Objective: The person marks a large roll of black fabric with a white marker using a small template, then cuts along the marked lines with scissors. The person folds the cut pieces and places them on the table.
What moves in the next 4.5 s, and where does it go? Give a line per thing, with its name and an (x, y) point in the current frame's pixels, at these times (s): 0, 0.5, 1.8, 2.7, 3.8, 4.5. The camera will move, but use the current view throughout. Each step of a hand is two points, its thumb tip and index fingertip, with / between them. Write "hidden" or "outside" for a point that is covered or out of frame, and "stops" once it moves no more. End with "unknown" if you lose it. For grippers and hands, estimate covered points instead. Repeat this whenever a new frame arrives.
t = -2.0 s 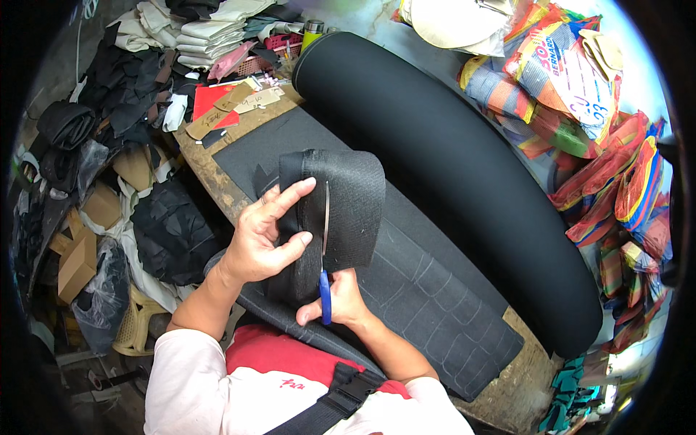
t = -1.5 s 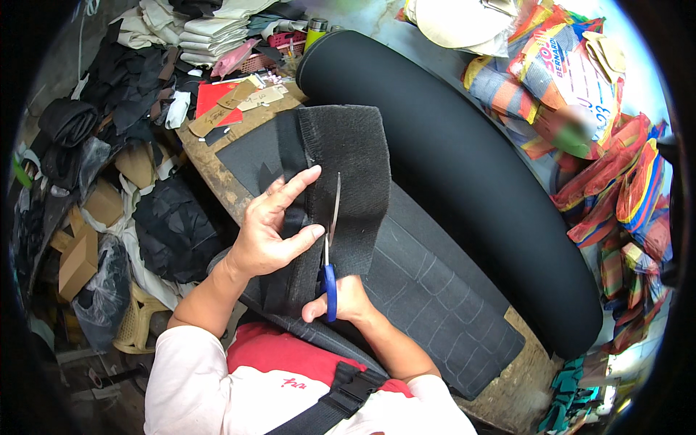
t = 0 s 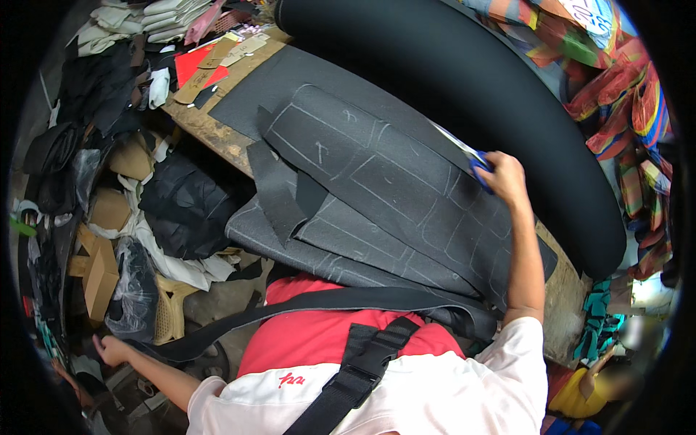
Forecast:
blue-handled scissors: (468, 152) (527, 220) (530, 208) hidden hidden hidden
black fabric sheet with white markings: (386, 201) (428, 207) (439, 191) (430, 191) (424, 187) (422, 176)
long black fabric strip: (315, 300) (381, 298) stops
left hand: (100, 337)/(94, 332) (288, 217)/(294, 172) (282, 144)/(276, 120) (318, 233)/(311, 232) (335, 167)/(313, 136) (342, 113)/(341, 98)
right hand: (476, 169)/(485, 158) (529, 233)/(536, 225) (521, 224)/(527, 214) (499, 161)/(510, 158) (467, 147)/(464, 145) (429, 198)/(450, 180)

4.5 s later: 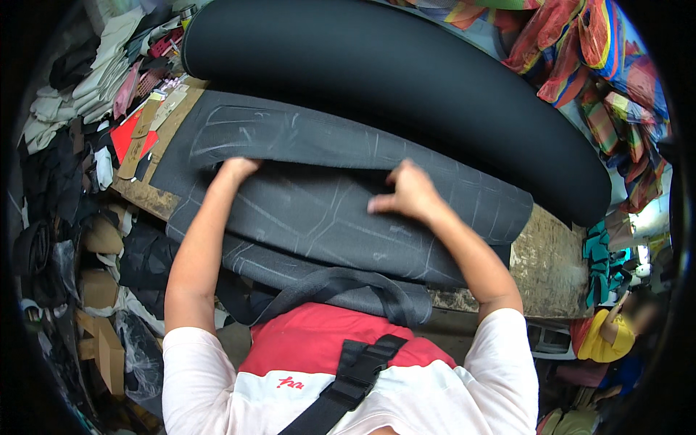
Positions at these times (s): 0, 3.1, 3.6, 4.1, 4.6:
black fabric sheet with white markings: (348, 196) (351, 119) (350, 149) (353, 206) (341, 208)
left hand: (268, 146)/(265, 130) (290, 259)/(300, 262) (270, 273)/(276, 276) (263, 264)/(280, 269) (248, 256)/(266, 258)

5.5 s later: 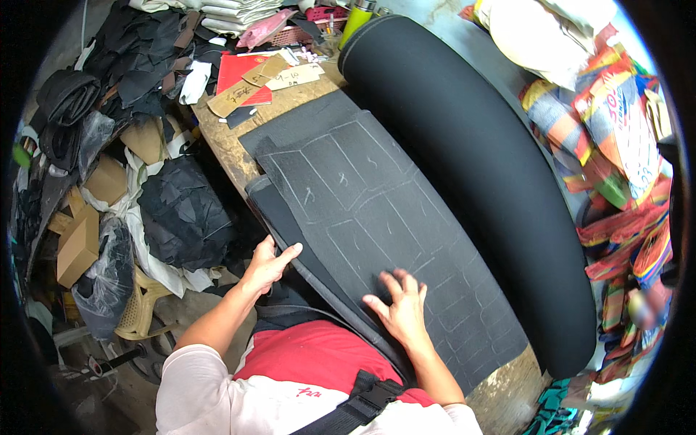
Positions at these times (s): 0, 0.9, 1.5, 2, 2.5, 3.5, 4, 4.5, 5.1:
black fabric sheet with white markings: (391, 245) (386, 218) (386, 218) (386, 218) (386, 218) (386, 218) (386, 218) (386, 218) (377, 308)
long black fabric strip: (299, 313) (327, 139) (240, 189) (236, 187) (241, 181) (397, 325) (450, 357) (427, 351) (483, 416)
folded white cloth bundle: (234, 9) (234, 9) outside outside (204, 30) (434, 217) (490, 265) (446, 258) (405, 265)
left hand: (300, 244)/(293, 231) (339, 139)/(343, 130) outside (216, 11)/(218, 6) (180, 56)/(183, 43) (393, 227)/(416, 218) (454, 340)/(465, 273) (379, 211)/(396, 193) (275, 178)/(267, 179)
right hand: (363, 302)/(384, 275) (275, 185)/(281, 164) (253, 188)/(254, 175) (254, 184)/(256, 174) (254, 180)/(256, 166) (449, 247)/(443, 231) (479, 299)/(474, 269) (490, 311)/(484, 299) (558, 400)/(560, 390)

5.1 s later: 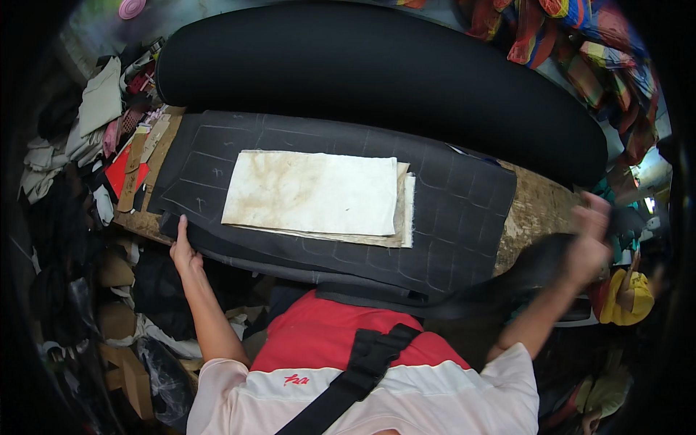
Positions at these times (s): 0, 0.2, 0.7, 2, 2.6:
black fabric sheet with white markings: (353, 245) (339, 241) (339, 209) (389, 249) (384, 249)
long black fabric strip: (517, 281) (415, 239) (462, 168) (454, 323) (498, 266)
folded white cloth bundle: (315, 196) (315, 196) (315, 196) (315, 196) (340, 233)
left hand: (184, 217)/(186, 222) (190, 206)/(184, 202) (274, 258)/(297, 246) (280, 193)/(247, 152) (255, 175)/(276, 128)
right hand: (590, 212)/(586, 198) (337, 211)/(340, 208) (429, 161)/(417, 163) (479, 279)/(488, 282) (481, 252)/(490, 235)

